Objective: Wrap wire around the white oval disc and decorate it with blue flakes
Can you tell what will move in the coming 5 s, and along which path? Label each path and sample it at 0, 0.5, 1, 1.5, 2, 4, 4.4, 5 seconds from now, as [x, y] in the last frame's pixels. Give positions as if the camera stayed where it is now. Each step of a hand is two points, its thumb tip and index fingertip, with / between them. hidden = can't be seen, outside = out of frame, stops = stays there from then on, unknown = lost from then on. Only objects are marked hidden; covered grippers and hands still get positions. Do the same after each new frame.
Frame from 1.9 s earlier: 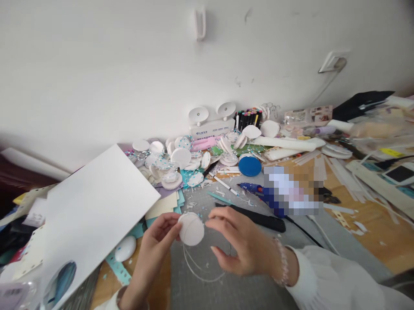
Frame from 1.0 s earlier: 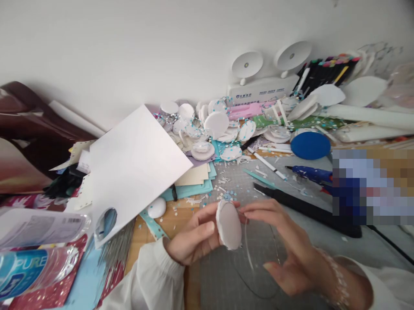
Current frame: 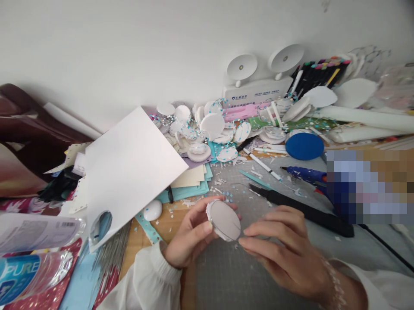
white oval disc with thin wire attached: [224, 220] [233, 231] [230, 226] [229, 230] [227, 226] [216, 206] [219, 216] [227, 227]
left hand: [213, 225]/[224, 199] [220, 225]/[238, 213] [213, 214]/[239, 212] [213, 215]/[241, 216] [213, 214]/[230, 203] [210, 200]/[221, 190] [214, 230]/[217, 196] [223, 249]/[219, 207]
right hand: [256, 240]/[243, 245] [258, 244]/[244, 254] [259, 239]/[246, 250] [263, 228]/[244, 239] [255, 227]/[242, 240] unknown

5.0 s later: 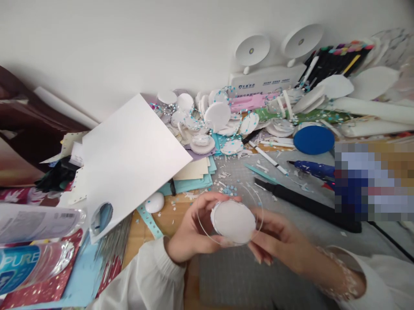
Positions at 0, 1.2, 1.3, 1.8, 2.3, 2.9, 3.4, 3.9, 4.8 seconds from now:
white oval disc with thin wire attached: [234, 221] [236, 218] [235, 222] [241, 262] [246, 256] [243, 263] [243, 265] [241, 251] [237, 254]
left hand: [231, 244]/[226, 201] [225, 222]/[223, 242] [223, 218]/[216, 238] [235, 238]/[214, 252] [236, 236]/[222, 255] [241, 247]/[215, 260] [242, 248]/[213, 258] [237, 232]/[231, 244] [224, 222]/[238, 235]
right hand: [241, 233]/[237, 234] [243, 227]/[242, 243] [244, 241]/[243, 251] [240, 236]/[259, 253] [248, 228]/[269, 252] [245, 237]/[246, 249] [245, 241]/[254, 258] unknown

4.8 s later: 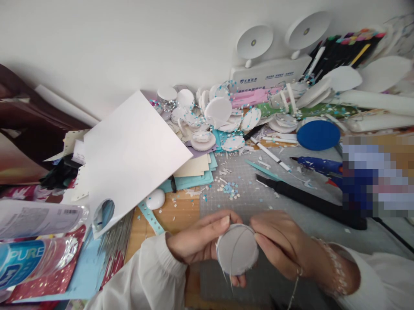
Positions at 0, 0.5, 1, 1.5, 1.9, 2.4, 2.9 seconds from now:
white oval disc with thin wire attached: [237, 250] [239, 251] [240, 241] [239, 236] [240, 240] [241, 242] [240, 237]
left hand: [224, 218]/[239, 231] [233, 226]/[243, 235] [228, 232]/[245, 213] [228, 235]/[243, 204] [239, 242]/[251, 215] [239, 247]/[251, 218] [233, 221]/[243, 217]
right hand: [257, 231]/[264, 252] [253, 236]/[256, 249] [260, 220]/[265, 241] [255, 223]/[250, 226] [254, 223]/[259, 238] [254, 226]/[258, 239] [249, 221]/[260, 236]

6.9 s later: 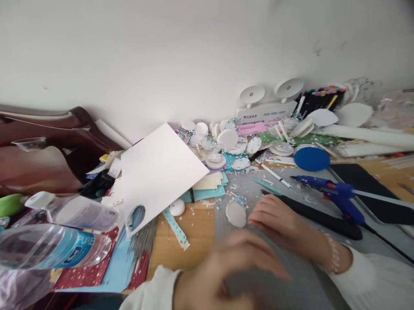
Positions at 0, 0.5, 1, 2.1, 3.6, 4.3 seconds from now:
white oval disc with thin wire attached: [236, 214] [246, 222] [245, 225] [232, 215] [244, 229] [234, 218]
left hand: [251, 256]/[267, 250] [236, 223]/[240, 203] [242, 234]/[238, 203] [223, 209]/[235, 194] [231, 220]/[250, 204] [240, 225]/[236, 194]
right hand: [255, 220]/[253, 225] [271, 226]/[261, 224] [263, 241]/[262, 242] [278, 226]/[285, 225] [268, 231]/[257, 234] [268, 234]/[266, 227]

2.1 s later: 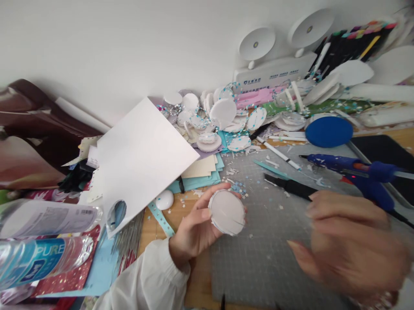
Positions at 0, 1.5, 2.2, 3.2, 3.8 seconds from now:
white oval disc with thin wire attached: [226, 213] [241, 227] [229, 215] [232, 216] [228, 222]
left hand: [213, 211]/[229, 187] [223, 229]/[249, 199] [236, 234]/[231, 186] [223, 229]/[239, 192] [232, 252]/[233, 203]
right hand: [287, 229]/[301, 233] [272, 235]/[259, 240] [272, 238]/[271, 233] [277, 234]/[268, 230] [282, 227]/[269, 225]

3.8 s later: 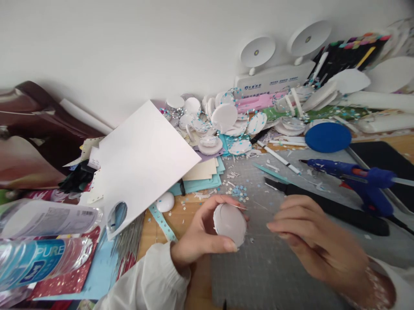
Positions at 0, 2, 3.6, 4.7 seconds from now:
white oval disc with thin wire attached: [230, 225] [222, 204] [228, 210] [229, 211]
blue hot glue gun: [360, 177] hidden hidden [319, 227]
left hand: [234, 255]/[235, 206] [212, 202]/[215, 192] [231, 226]/[216, 200] [231, 228]/[217, 199]

